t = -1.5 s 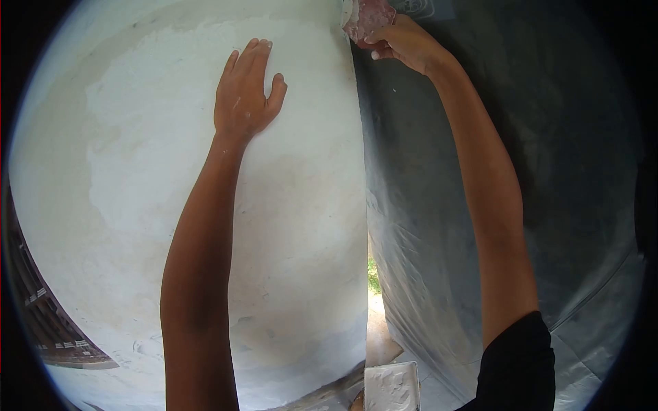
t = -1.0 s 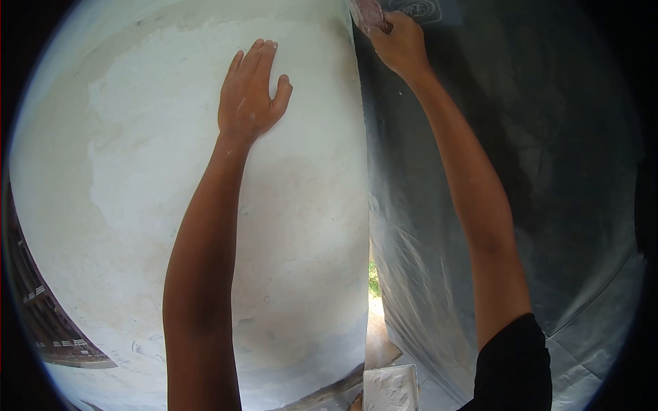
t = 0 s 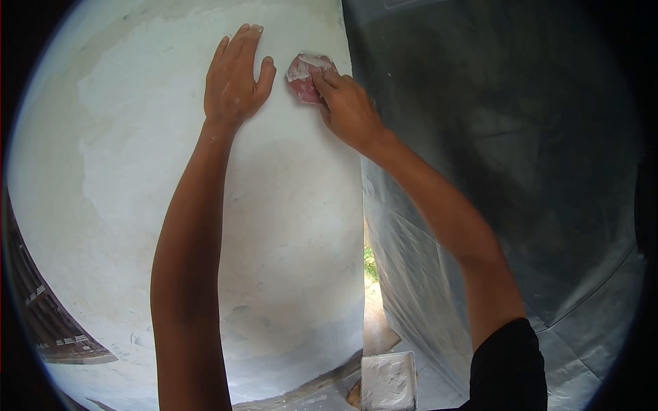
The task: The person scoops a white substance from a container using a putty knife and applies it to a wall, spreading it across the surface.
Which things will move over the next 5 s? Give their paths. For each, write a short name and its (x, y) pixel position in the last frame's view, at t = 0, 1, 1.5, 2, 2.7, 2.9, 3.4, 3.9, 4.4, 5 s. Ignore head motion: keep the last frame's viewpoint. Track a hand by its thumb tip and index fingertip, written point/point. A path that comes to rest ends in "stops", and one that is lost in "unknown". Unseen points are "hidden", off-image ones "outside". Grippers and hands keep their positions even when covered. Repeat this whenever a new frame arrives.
red plastic putty scraper: (311, 77) (311, 57) (314, 60) (365, 186) (378, 355) (392, 369) (414, 379) (413, 387) (390, 399) (376, 400)
left hand: (260, 57)/(261, 26) (262, 58)/(261, 29) (259, 57)/(261, 27) (238, 154)/(236, 118) (313, 350)/(322, 319) (335, 365)/(346, 340) (365, 372)/(370, 357) (368, 377)/(373, 365) (359, 389)/(360, 382) (356, 397)/(358, 390)
right hand: (327, 93)/(316, 72) (328, 77)/(316, 56) (329, 76)/(321, 53) (361, 201)/(353, 207) (378, 361)/(379, 359) (394, 373)/(397, 368) (419, 381)/(418, 379) (415, 391)/(415, 386) (394, 401)/(396, 399) (381, 402)/(381, 398)

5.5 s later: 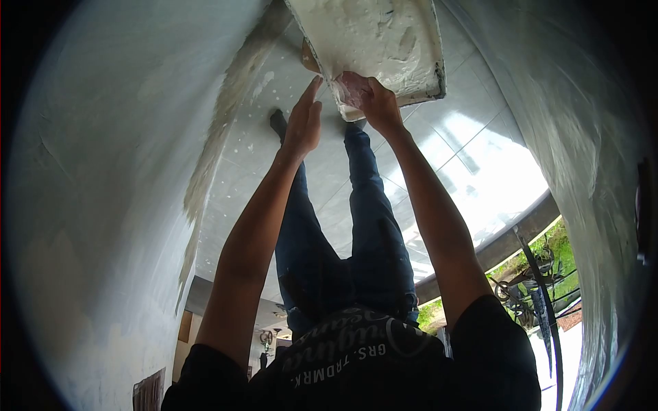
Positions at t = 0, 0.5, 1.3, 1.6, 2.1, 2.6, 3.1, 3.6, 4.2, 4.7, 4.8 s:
red plastic putty scraper: (352, 89) (356, 81) (409, 85) (447, 103) hidden hidden hidden hidden hidden hidden hidden
left hand: (316, 104)/(316, 77) (316, 107)/(314, 79) (275, 148)/(263, 93) (234, 211)/(204, 105) unknown
right hand: (364, 92)/(364, 83) (366, 83)/(366, 74) (420, 92)/(416, 70) (463, 126)/(460, 86) unknown

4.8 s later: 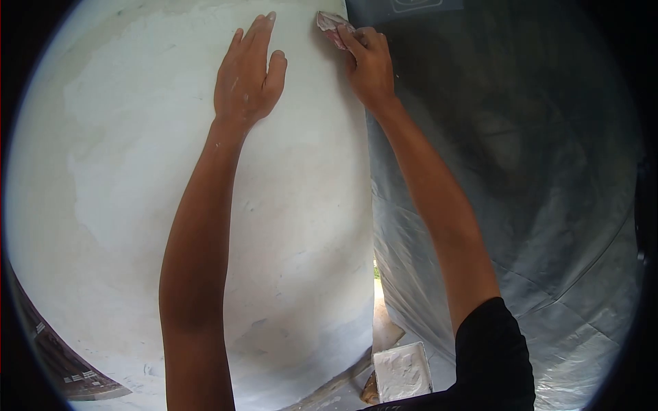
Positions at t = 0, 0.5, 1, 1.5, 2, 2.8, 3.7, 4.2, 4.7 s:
red plastic putty scraper: (334, 29) (338, 66) (331, 32) (342, 28) (356, 44) (337, 28) (332, 34) (326, 51) (340, 78)
left hand: (273, 53)/(272, 16) (276, 55)/(276, 19) (270, 56)/(274, 22) (272, 57)/(274, 27) stops
right hand: (348, 51)/(339, 29) (353, 88)/(342, 64) (345, 52)/(335, 30) (355, 54)/(346, 31) (364, 72)/(357, 47) (348, 49)/(344, 29) (332, 59)/(335, 46) (333, 79)/(333, 50) (352, 94)/(341, 68)

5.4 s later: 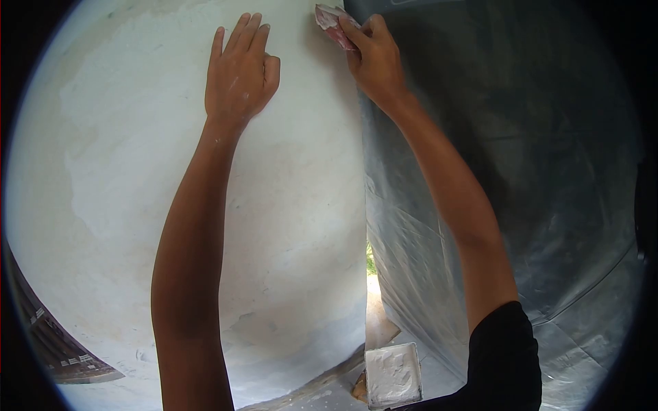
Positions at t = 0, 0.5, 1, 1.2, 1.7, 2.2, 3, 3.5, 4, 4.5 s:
red plastic putty scraper: (336, 26) (334, 41) (336, 70) (329, 18) (338, 16) (344, 44) (324, 44) (331, 20) (336, 12) (343, 35)
right hand: (349, 53)/(339, 24) (345, 65)/(333, 37) (349, 86)/(337, 59) (344, 43)/(334, 16) (349, 43)/(340, 17) (355, 68)/(347, 40) (341, 62)/(330, 36) (348, 32)/(341, 15) (350, 30)/(341, 7) (359, 59)/(347, 28)

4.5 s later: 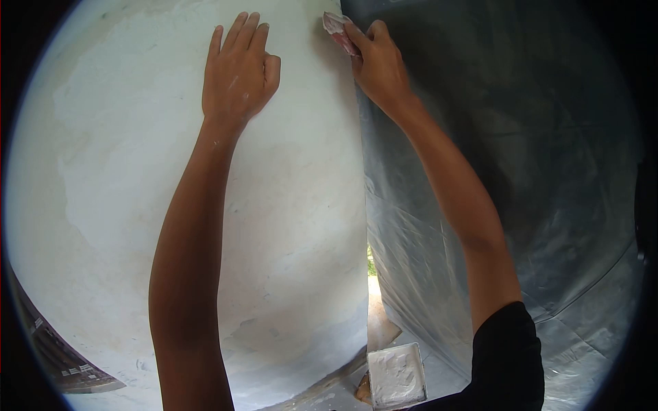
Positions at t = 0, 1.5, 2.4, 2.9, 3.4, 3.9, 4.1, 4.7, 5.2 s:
red plastic putty scraper: (340, 33) (311, 10) (318, 63) (304, 79) (301, 78) (305, 80) (303, 10) (297, 11) (308, 13)
right hand: (357, 57)/(345, 26) (329, 25)/(322, 9) (332, 84)/(318, 56) (323, 97)/(309, 71) (318, 92)/(308, 66) (320, 95)/(310, 71) (315, 31)/(307, 10) (315, 30)/(305, 12) (322, 33)/(312, 13)

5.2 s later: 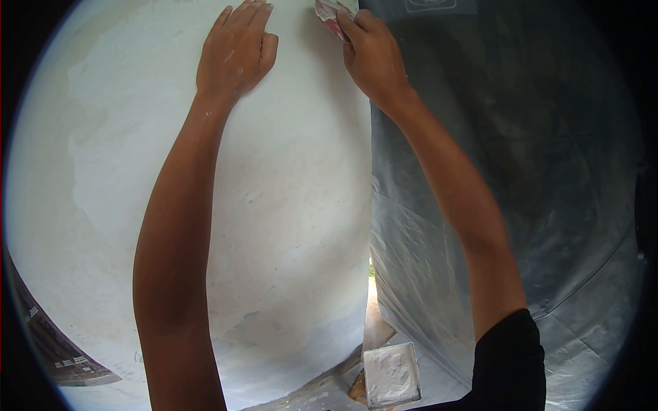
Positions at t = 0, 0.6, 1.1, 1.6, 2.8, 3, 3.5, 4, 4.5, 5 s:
red plastic putty scraper: (333, 16) (326, 13) (350, 21) (353, 57) (386, 149) (392, 129) (361, 6) (319, 36) (329, 11) (333, 15)
right hand: (344, 37)/(337, 17) (340, 32)/(333, 15) (368, 42)/(355, 22) (367, 69)/(362, 56) (419, 163)/(392, 132) (406, 121)/(396, 103) (365, 19)/(361, 1) (332, 63)/(323, 38) (341, 35)/(336, 22) (343, 35)/(337, 19)

